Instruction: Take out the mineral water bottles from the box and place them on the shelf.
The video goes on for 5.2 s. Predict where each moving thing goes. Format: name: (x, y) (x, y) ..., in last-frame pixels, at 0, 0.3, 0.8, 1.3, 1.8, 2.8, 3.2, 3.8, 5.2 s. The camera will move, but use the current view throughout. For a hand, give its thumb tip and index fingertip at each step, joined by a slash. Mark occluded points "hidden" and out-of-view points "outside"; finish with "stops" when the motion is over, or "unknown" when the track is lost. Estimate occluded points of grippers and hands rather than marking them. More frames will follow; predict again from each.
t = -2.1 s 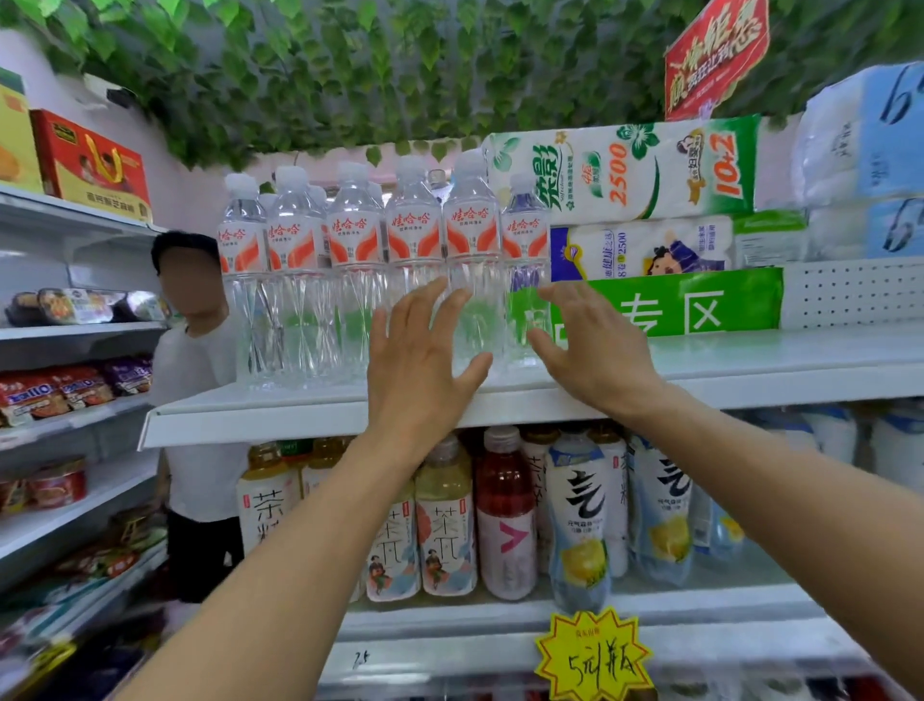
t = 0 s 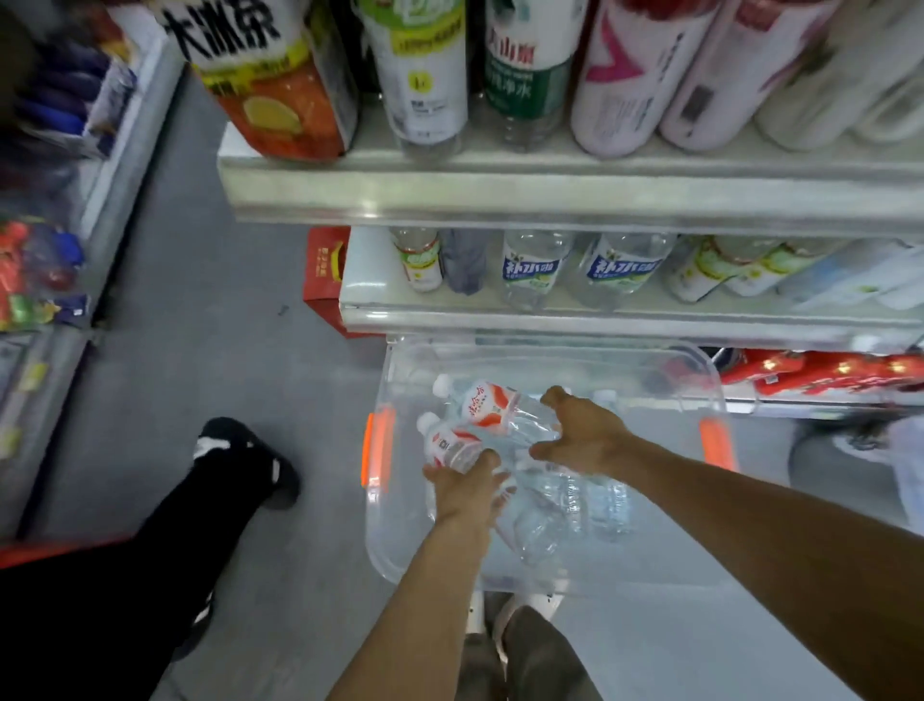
red-label water bottle: (502, 411) (556, 409) hidden hidden hidden hidden hidden hidden hidden
red-label water bottle: (488, 484) (468, 458) hidden hidden hidden hidden hidden hidden hidden
left hand: (499, 456)/(459, 456) (498, 429)/(471, 401) unknown
right hand: (530, 445)/(542, 402) (562, 450)/(574, 426) unknown

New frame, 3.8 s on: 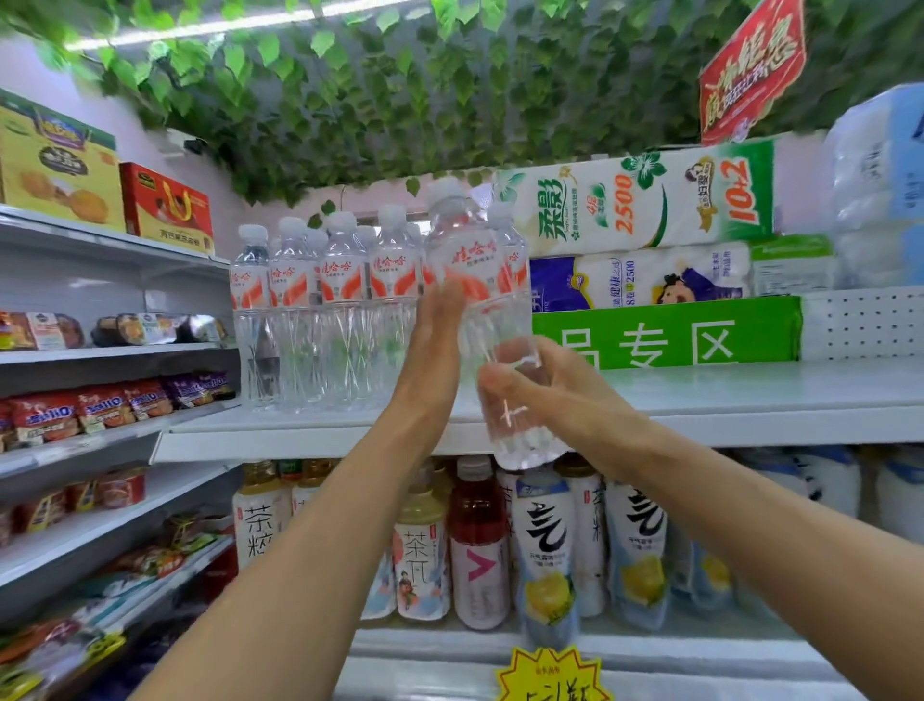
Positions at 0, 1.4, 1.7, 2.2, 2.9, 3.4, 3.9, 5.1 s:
red-label water bottle: (488, 327) (511, 303) (512, 299) stops
left hand: (468, 273)/(482, 284) (459, 197)/(447, 211) (452, 199)/(444, 202) (467, 233)/(439, 183) (479, 371)/(419, 297) (480, 370)/(412, 297) (476, 371)/(411, 298) outside
right hand: (479, 371)/(482, 360) (487, 342)/(519, 324) (489, 342)/(519, 323) (488, 339)/(517, 317) (485, 342)/(503, 322) (500, 295)/(515, 306) (529, 286)/(533, 306) outside

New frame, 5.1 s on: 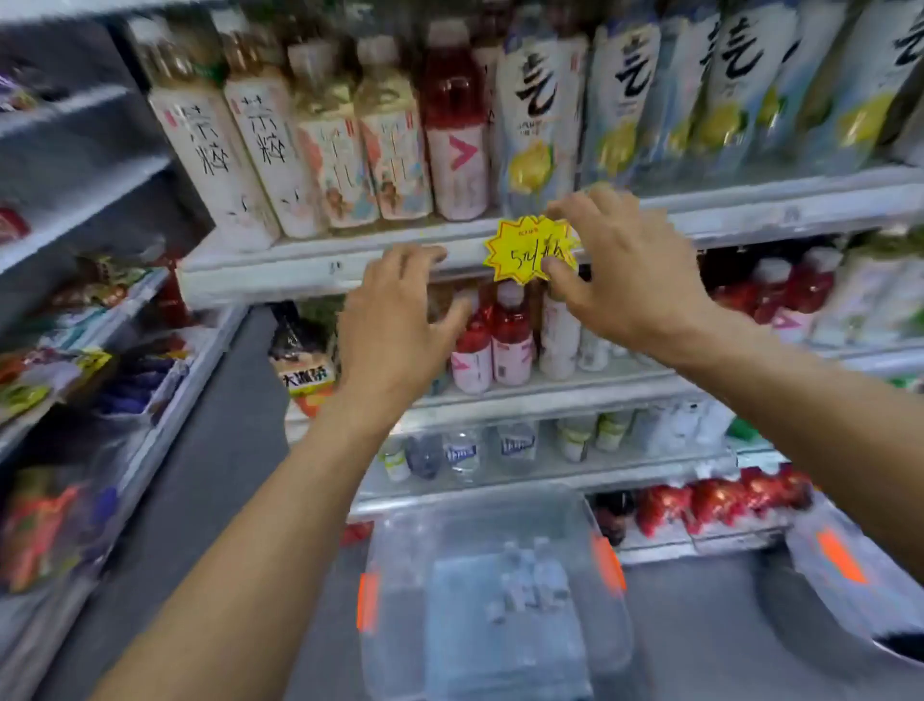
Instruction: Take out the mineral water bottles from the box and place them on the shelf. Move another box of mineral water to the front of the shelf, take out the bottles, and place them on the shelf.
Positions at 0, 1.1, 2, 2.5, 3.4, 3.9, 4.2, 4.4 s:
white-label water bottle: (550, 581) (552, 601) (552, 533) (563, 378) outside outside outside outside
white-label water bottle: (517, 585) (518, 601) (498, 540) (473, 385) outside outside outside outside
left hand: (465, 296)/(438, 249) (538, 606)/(504, 602) (495, 528)/(505, 533) (494, 332)/(499, 338) outside outside outside outside
right hand: (547, 258)/(555, 216) (536, 611)/(572, 601) (538, 510)/(530, 536) (520, 378)/(510, 361) outside outside outside outside

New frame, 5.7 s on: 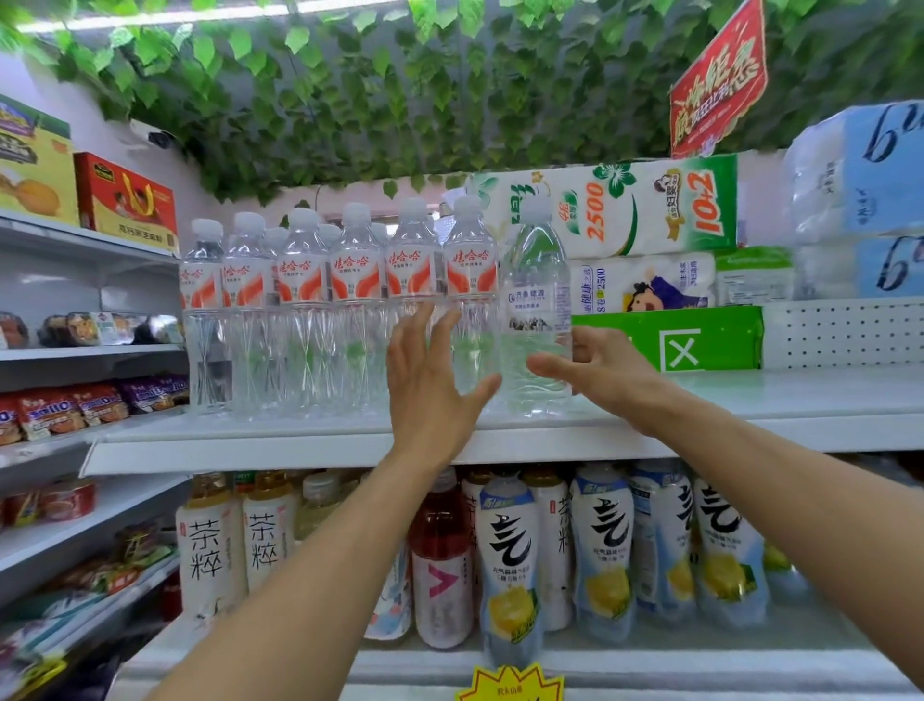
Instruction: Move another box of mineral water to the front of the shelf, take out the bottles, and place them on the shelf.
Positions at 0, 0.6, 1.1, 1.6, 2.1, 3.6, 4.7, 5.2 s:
left hand: (496, 370)/(455, 308) (487, 387)/(453, 310) (431, 386)/(423, 321) (431, 379)/(417, 311) (431, 379)/(414, 312) (497, 384)/(464, 302) outside outside
right hand: (524, 359)/(528, 347) (514, 367)/(532, 344) (536, 289)/(577, 257) (456, 207)/(457, 214) (455, 204)/(455, 213) (520, 368)/(521, 339) outside outside

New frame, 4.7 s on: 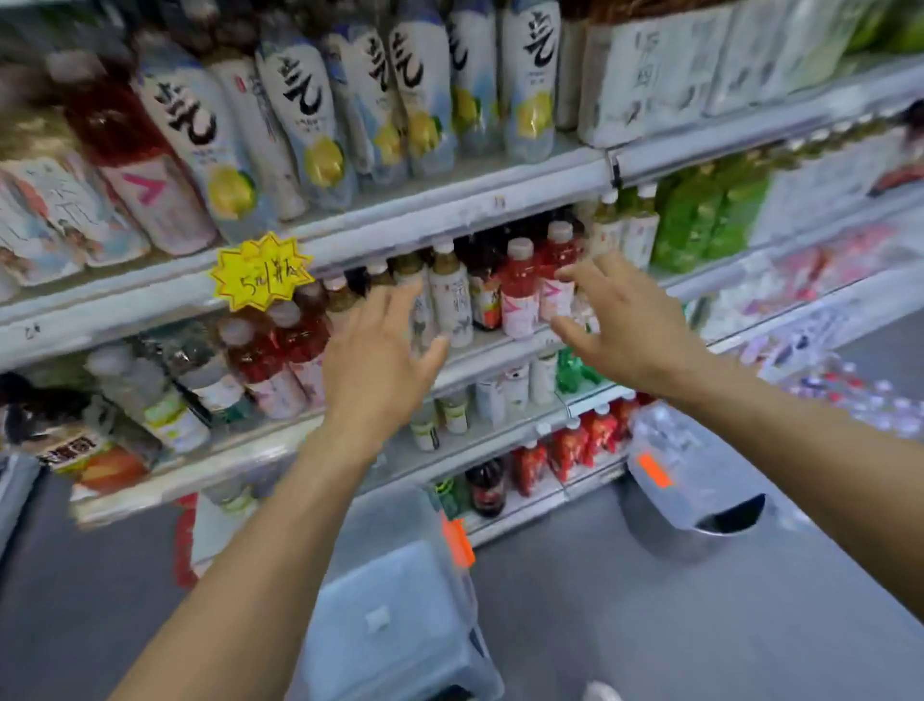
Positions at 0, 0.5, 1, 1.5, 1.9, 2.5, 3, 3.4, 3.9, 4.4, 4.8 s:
white-label water bottle: hidden hidden (755, 401) (743, 422) (766, 412) (804, 317) (793, 192) (719, 91) outside outside outside
white-label water bottle: hidden hidden (713, 422) (700, 439) (715, 430) (774, 332) (750, 214) (631, 134) outside outside outside
left hand: (443, 335)/(417, 281) (676, 393)/(655, 366) (719, 435)/(703, 437) (716, 440)/(667, 438) (719, 430)/(685, 428) (792, 307)/(756, 320) (793, 198)/(741, 206) (689, 105)/(629, 124) outside outside outside
right hand: (556, 317)/(565, 278) (763, 368)/(762, 348) (787, 422)/(790, 415) (741, 432)/(762, 427) (764, 412)/(764, 427) (816, 322)/(776, 316) (786, 220)/(764, 187) (703, 95)/(670, 75) outside outside outside

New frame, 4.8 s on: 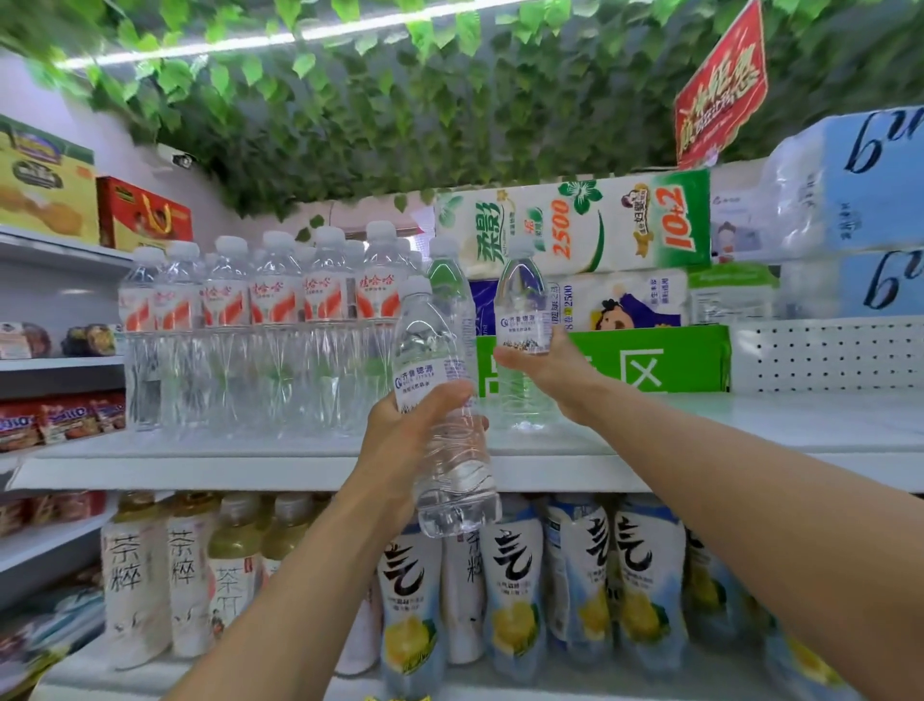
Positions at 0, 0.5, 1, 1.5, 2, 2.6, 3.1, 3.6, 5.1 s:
white-label water bottle: (524, 332) (500, 334) (493, 337) (493, 337) hidden hidden hidden hidden hidden
white-label water bottle: (442, 409) (437, 404) (454, 408) (533, 331) (512, 332) (503, 333) (501, 335) (501, 335) hidden
left hand: (474, 389)/(466, 388) (465, 385)/(462, 384) (494, 401)/(473, 387) (471, 336)/(433, 319) (468, 399)/(420, 320) (464, 396)/(418, 323) (463, 402)/(424, 333) outside/(624, 637) outside
right hand: (490, 344)/(527, 322) (463, 346)/(491, 336) (495, 290)/(511, 296) (515, 216)/(507, 248) (482, 354)/(529, 313) (487, 389)/(508, 368) (511, 395)/(538, 325) outside/(770, 658) unknown

